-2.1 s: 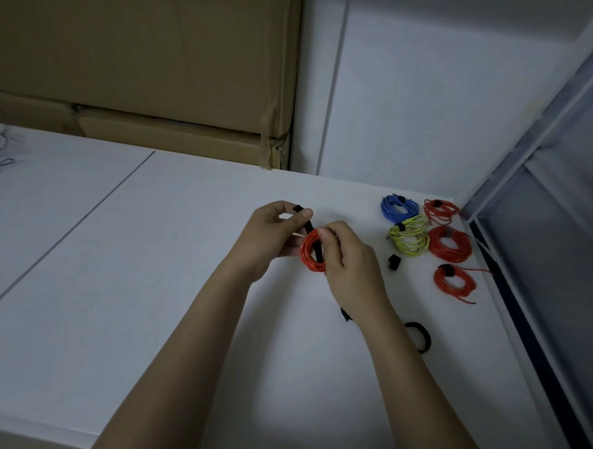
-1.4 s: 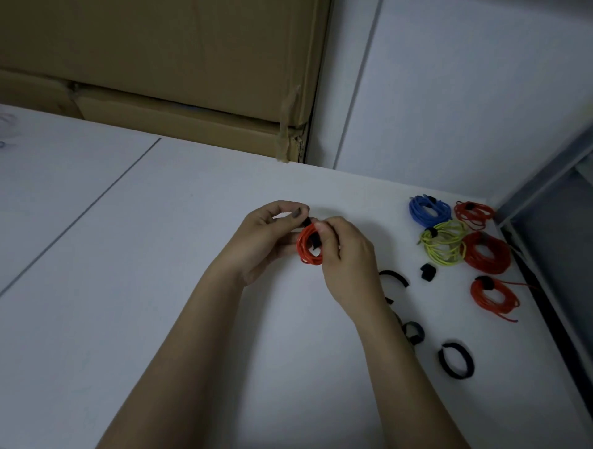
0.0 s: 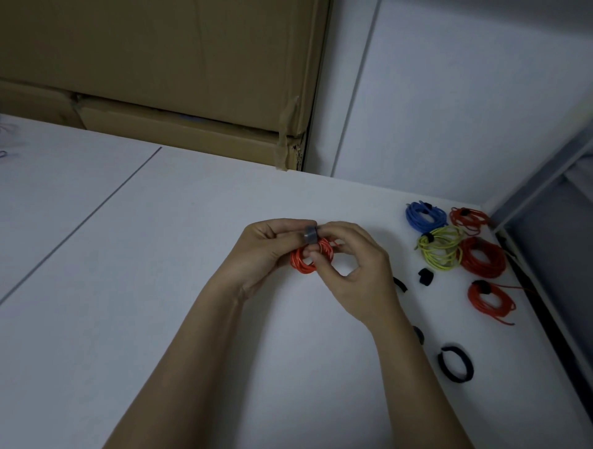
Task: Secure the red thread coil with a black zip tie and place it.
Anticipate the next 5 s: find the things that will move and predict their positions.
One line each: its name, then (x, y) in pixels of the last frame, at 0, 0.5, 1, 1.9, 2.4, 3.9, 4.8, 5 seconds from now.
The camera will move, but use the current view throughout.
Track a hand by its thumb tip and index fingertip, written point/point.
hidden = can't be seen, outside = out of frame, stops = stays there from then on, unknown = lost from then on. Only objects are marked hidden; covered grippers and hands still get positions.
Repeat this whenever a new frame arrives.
black strap tie: (310, 236) (312, 242) (311, 243) (321, 238) (326, 235) (318, 232) (335, 237) (329, 240)
left hand: (306, 237)/(315, 226) (303, 239)/(316, 229) (301, 237)/(317, 228) (306, 239)/(320, 223) (310, 238)/(327, 223) (303, 233)/(319, 217) (308, 237)/(320, 224) (309, 237)/(318, 222)
right hand: (314, 249)/(315, 232) (320, 246)/(317, 245) (324, 247)/(315, 237) (329, 243)/(323, 227) (336, 238)/(329, 226) (325, 239)/(316, 230) (333, 238)/(323, 228) (326, 240)/(318, 230)

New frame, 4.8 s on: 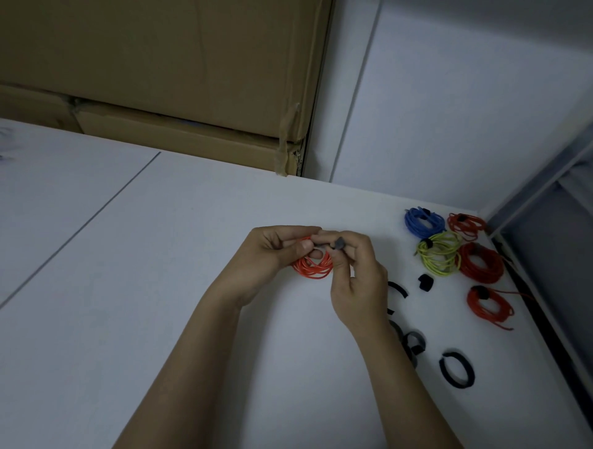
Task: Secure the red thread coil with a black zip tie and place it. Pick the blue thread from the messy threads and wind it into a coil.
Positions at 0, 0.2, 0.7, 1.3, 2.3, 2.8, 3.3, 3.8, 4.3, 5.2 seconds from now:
red thread coil: (312, 259) (312, 261) (317, 261) (328, 268) (324, 261) (330, 265) (364, 257) (386, 222) (385, 217) hidden
black strap tie: (338, 243) (332, 247) (328, 248) (336, 251) (330, 249) (336, 247) (373, 236) (390, 212) (389, 211) hidden
left hand: (311, 243)/(322, 230) (311, 243)/(320, 229) (311, 243)/(325, 236) (326, 254)/(322, 236) (322, 247)/(326, 245) (327, 249)/(334, 246) (366, 249)/(371, 230) (386, 216)/(379, 211) (381, 195)/(369, 186) outside
right hand: (336, 244)/(326, 235) (329, 247)/(320, 236) (334, 245)/(329, 244) (338, 242)/(358, 221) (335, 251)/(330, 240) (337, 249)/(339, 248) (373, 238)/(377, 237) (454, 215)/(442, 219) (457, 224)/(449, 225) outside

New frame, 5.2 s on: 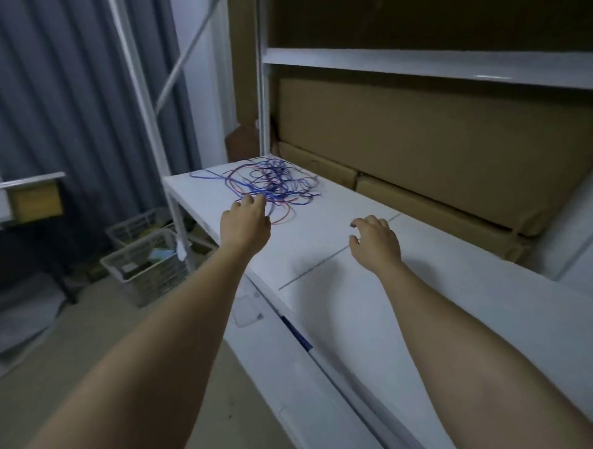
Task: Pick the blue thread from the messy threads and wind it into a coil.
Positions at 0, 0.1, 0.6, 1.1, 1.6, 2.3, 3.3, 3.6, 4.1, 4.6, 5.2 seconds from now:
thin blue thread: (276, 180) (276, 180) (276, 180) (276, 180) (279, 173) (277, 155) (274, 157) (273, 163) (283, 167) (281, 171) (278, 165)
left hand: (267, 214)/(260, 201) (236, 204)/(228, 193) (178, 152)/(176, 146) (201, 137)/(200, 136) (239, 150)/(245, 144) (251, 98)/(248, 111) (254, 143)/(253, 152) (243, 155)/(240, 161) (248, 139)/(245, 147) (261, 150)/(257, 157) (262, 143)/(265, 140)
right hand: (354, 232)/(355, 220) (324, 221)/(324, 210) (242, 165)/(243, 159) (244, 149)/(244, 144) (248, 144)/(248, 147) (279, 124)/(280, 131) (274, 115)/(268, 116) (284, 132)/(285, 134) (255, 150)/(256, 149) (272, 151)/(275, 153) (263, 156)/(263, 159)

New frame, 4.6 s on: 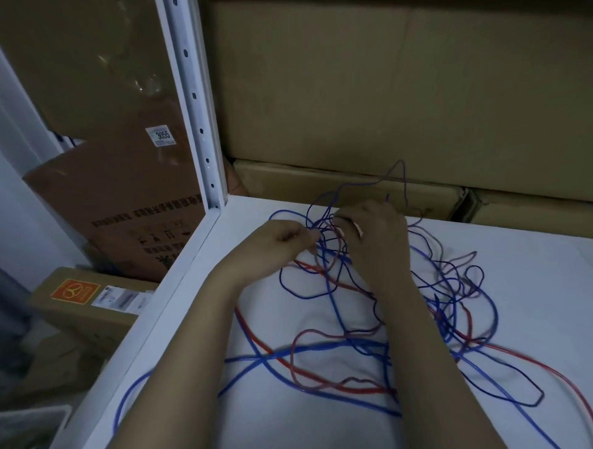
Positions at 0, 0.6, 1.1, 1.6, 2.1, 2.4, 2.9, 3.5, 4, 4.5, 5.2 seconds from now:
thin blue thread: (332, 241) (312, 227) (299, 227) (321, 237) (335, 232) (315, 227) (301, 221) (319, 225) (327, 227) (309, 224) (313, 219)
left hand: (317, 228)/(315, 252) (282, 201)/(302, 194) (270, 178)/(284, 169) (305, 198)/(324, 208) (321, 207)/(341, 228) (295, 180)/(322, 190) (294, 192)/(310, 189) (308, 203)/(317, 230) (309, 201)/(322, 227) (296, 186)/(318, 204) (304, 192)/(323, 186)
right hand: (339, 218)/(339, 216) (314, 235)/(308, 241) (287, 243)/(281, 239) (313, 209)/(309, 206) (348, 188)/(340, 185) (322, 214)/(312, 221) (307, 234)/(301, 240) (323, 211)/(330, 214) (332, 196)/(342, 195) (322, 216)/(313, 212) (323, 223)/(312, 232)

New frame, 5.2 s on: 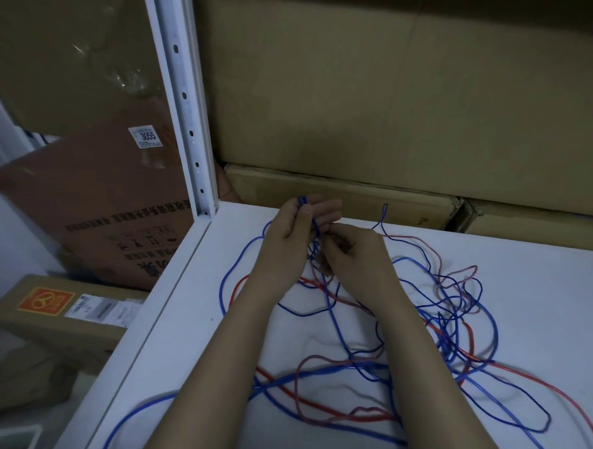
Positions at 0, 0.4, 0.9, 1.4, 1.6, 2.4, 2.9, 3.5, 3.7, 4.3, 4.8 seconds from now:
thin blue thread: (313, 231) (302, 226) (328, 241) (309, 210) (304, 211) (336, 237) (320, 230) (304, 219) (311, 221) (329, 243) (311, 228)
left hand: (306, 204)/(327, 199) (292, 203)/(309, 190) (315, 215)/(321, 247) (296, 191)/(324, 185) (295, 198)/(318, 188) (324, 220)/(333, 249) (309, 202)/(328, 223) (300, 206)/(323, 202) (315, 221)/(320, 225) (323, 234)/(328, 258) (314, 203)/(339, 222)
right hand: (325, 237)/(314, 247) (303, 255)/(295, 265) (334, 216)/(334, 218) (316, 232)/(311, 247) (301, 249)/(306, 262) (338, 219)/(349, 222) (336, 214)/(328, 234) (317, 247)/(310, 260) (325, 244)/(311, 245) (338, 232)/(334, 230) (332, 228)/(326, 244)

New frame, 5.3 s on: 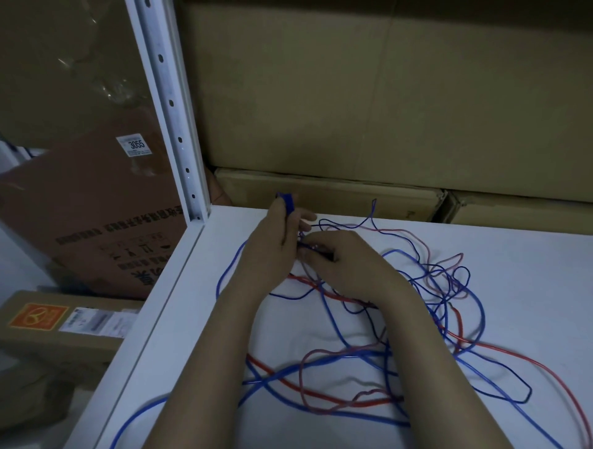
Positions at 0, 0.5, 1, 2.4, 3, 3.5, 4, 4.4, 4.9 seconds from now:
thin blue thread: (289, 208) (329, 233) (298, 213) (304, 236) (298, 217) (285, 202) (318, 236) (289, 208) (291, 206)
left hand: (293, 210)/(306, 215) (321, 225)/(329, 247) (291, 193)/(317, 202) (323, 231)/(307, 251) (293, 197)/(316, 222) (284, 196)/(303, 200) (320, 209)/(320, 248) (283, 189)/(307, 187) (299, 210)/(304, 221)
right hand: (298, 247)/(299, 265) (331, 224)/(351, 227) (332, 224)/(324, 243) (337, 216)/(338, 223) (336, 220)/(333, 238) (300, 248)/(307, 271) (333, 215)/(320, 223) (310, 237)/(306, 255) (306, 242)/(311, 265)

